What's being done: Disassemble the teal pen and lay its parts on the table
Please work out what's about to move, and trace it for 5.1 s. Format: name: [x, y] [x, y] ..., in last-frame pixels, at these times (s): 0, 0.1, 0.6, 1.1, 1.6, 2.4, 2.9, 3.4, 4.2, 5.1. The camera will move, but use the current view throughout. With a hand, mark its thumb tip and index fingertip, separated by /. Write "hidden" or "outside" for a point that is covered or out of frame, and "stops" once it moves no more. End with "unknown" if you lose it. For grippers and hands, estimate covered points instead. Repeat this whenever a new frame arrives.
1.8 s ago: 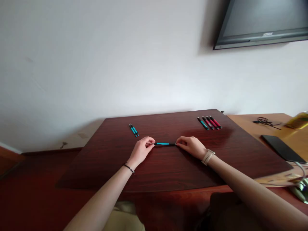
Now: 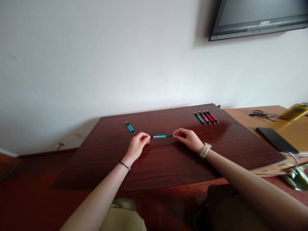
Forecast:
teal pen barrel: [159, 137] [159, 137] [160, 137] [160, 136] [159, 137] [159, 135] [152, 131] [152, 131] [159, 135] [165, 138]
black pen grip with silver tip: [169, 136] [170, 136] [170, 136] [170, 135] [169, 135] [170, 134] [175, 127] [182, 128] hidden [184, 131]
white ink refill: hidden hidden hidden hidden hidden hidden [164, 128] [171, 130] stops
left hand: [149, 137]/[149, 139] [149, 137]/[148, 139] [149, 138]/[149, 139] [150, 138]/[150, 140] [149, 136]/[148, 143] [149, 133]/[144, 142] [144, 130]/[140, 140] [143, 131]/[140, 141] [149, 133]/[146, 143] [158, 134]/[156, 145]
right hand: [174, 137]/[174, 136] [174, 137]/[174, 136] [175, 136]/[175, 135] [175, 135]/[175, 135] [174, 137]/[174, 136] [175, 135]/[175, 135] [181, 129]/[181, 128] [186, 128]/[186, 128] [178, 131]/[176, 130] [169, 137]/[168, 142]

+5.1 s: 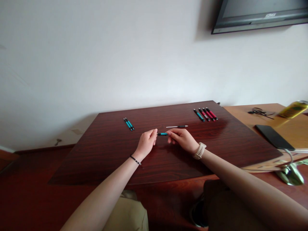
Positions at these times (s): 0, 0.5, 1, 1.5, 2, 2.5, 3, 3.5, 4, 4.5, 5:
left hand: [157, 130]/[154, 141] [156, 129]/[154, 140] [156, 130]/[153, 141] [155, 129]/[153, 140] [155, 130]/[153, 140] [154, 129]/[152, 139] [154, 129]/[152, 140] [155, 129]/[153, 139] [155, 129]/[153, 139] [156, 130]/[153, 141] [150, 127]/[148, 136]
right hand: [168, 133]/[166, 138] [168, 135]/[165, 132] [168, 133]/[167, 139] [169, 135]/[167, 133] [169, 132]/[169, 139] [168, 134]/[168, 132] [167, 136]/[166, 130] [169, 134]/[167, 132] [168, 134]/[168, 132] [167, 135]/[166, 136] [170, 132]/[169, 130]

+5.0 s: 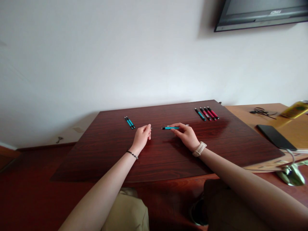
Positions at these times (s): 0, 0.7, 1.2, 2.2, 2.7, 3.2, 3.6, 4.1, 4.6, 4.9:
teal pen barrel: [170, 128] [170, 129] [170, 129] [188, 112] [213, 103] [213, 103] [187, 113] [170, 133] stops
small dark pen end cap: [151, 128] [146, 129] hidden hidden hidden hidden hidden hidden [145, 130] [145, 130]
left hand: [151, 124]/[149, 134] [145, 130]/[146, 130] [144, 130]/[147, 130] [143, 130]/[147, 127] [143, 130]/[146, 127] [143, 129]/[146, 127] [144, 129]/[147, 126] [159, 134]/[159, 132] [164, 139]/[165, 137] [165, 141]/[169, 137]
right hand: [172, 130]/[171, 128] [172, 130]/[171, 129] [172, 130]/[170, 129] [190, 115]/[190, 114] [212, 105]/[216, 107] [213, 104]/[215, 107] [191, 114]/[190, 115] [171, 133]/[172, 133] [170, 135]/[171, 136] [170, 132]/[173, 137]

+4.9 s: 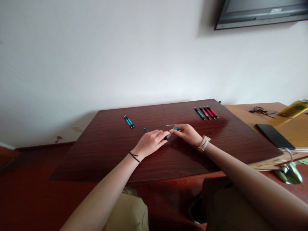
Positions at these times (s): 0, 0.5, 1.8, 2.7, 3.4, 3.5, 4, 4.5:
teal pen barrel: [171, 133] [168, 130] [151, 128] stops
left hand: [166, 140]/[169, 136] [163, 137]/[167, 132] [150, 133]/[150, 132] [150, 133]/[150, 132] [168, 137]/[166, 137] [170, 138]/[167, 139] [167, 136]/[167, 138] [164, 134]/[165, 135]
right hand: [171, 131]/[173, 136] [170, 133]/[169, 128] [171, 135]/[169, 131] [172, 136]/[169, 134] [172, 138]/[166, 127] [172, 139]/[164, 126] [170, 139]/[163, 127] [168, 135]/[167, 135]

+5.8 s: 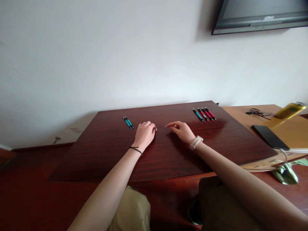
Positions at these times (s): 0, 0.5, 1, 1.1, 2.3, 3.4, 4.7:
black pen grip with silver tip: [180, 126] [180, 126] [180, 126] [180, 126] [183, 126] [184, 129] [196, 128]
white ink refill: hidden hidden hidden hidden [172, 125] [151, 133] [167, 130]
left hand: [154, 130]/[155, 130] [147, 133]/[149, 133] [148, 134]/[151, 135] [148, 134]/[151, 135] [153, 133]/[154, 134] [146, 134]/[147, 136] [164, 131]/[164, 132]
right hand: [171, 128]/[168, 127] [166, 129]/[165, 127] [165, 129]/[162, 124] [165, 129]/[162, 124] [182, 126]/[178, 121] [183, 131]/[178, 126] [170, 132]/[168, 132]

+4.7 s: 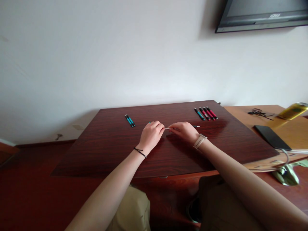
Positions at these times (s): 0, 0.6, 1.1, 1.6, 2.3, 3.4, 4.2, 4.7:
black pen grip with silver tip: [196, 126] [196, 126] [196, 126] [196, 126] [196, 126] [181, 130] [178, 125] [178, 126]
white ink refill: [167, 128] [155, 126] [172, 118] [172, 122] [171, 127] stops
left hand: [164, 129]/[164, 130] [150, 130]/[150, 131] [170, 127]/[169, 126] [171, 136]/[172, 135] [172, 139]/[172, 140] [153, 138]/[154, 141] [167, 136]/[167, 140] [160, 138]/[161, 142]
right hand: [170, 130]/[168, 130] [179, 125]/[174, 125] [169, 119]/[172, 127] [170, 123]/[172, 129] [174, 124]/[174, 127] [183, 131]/[177, 130] [180, 127]/[177, 123] [185, 126]/[182, 121]

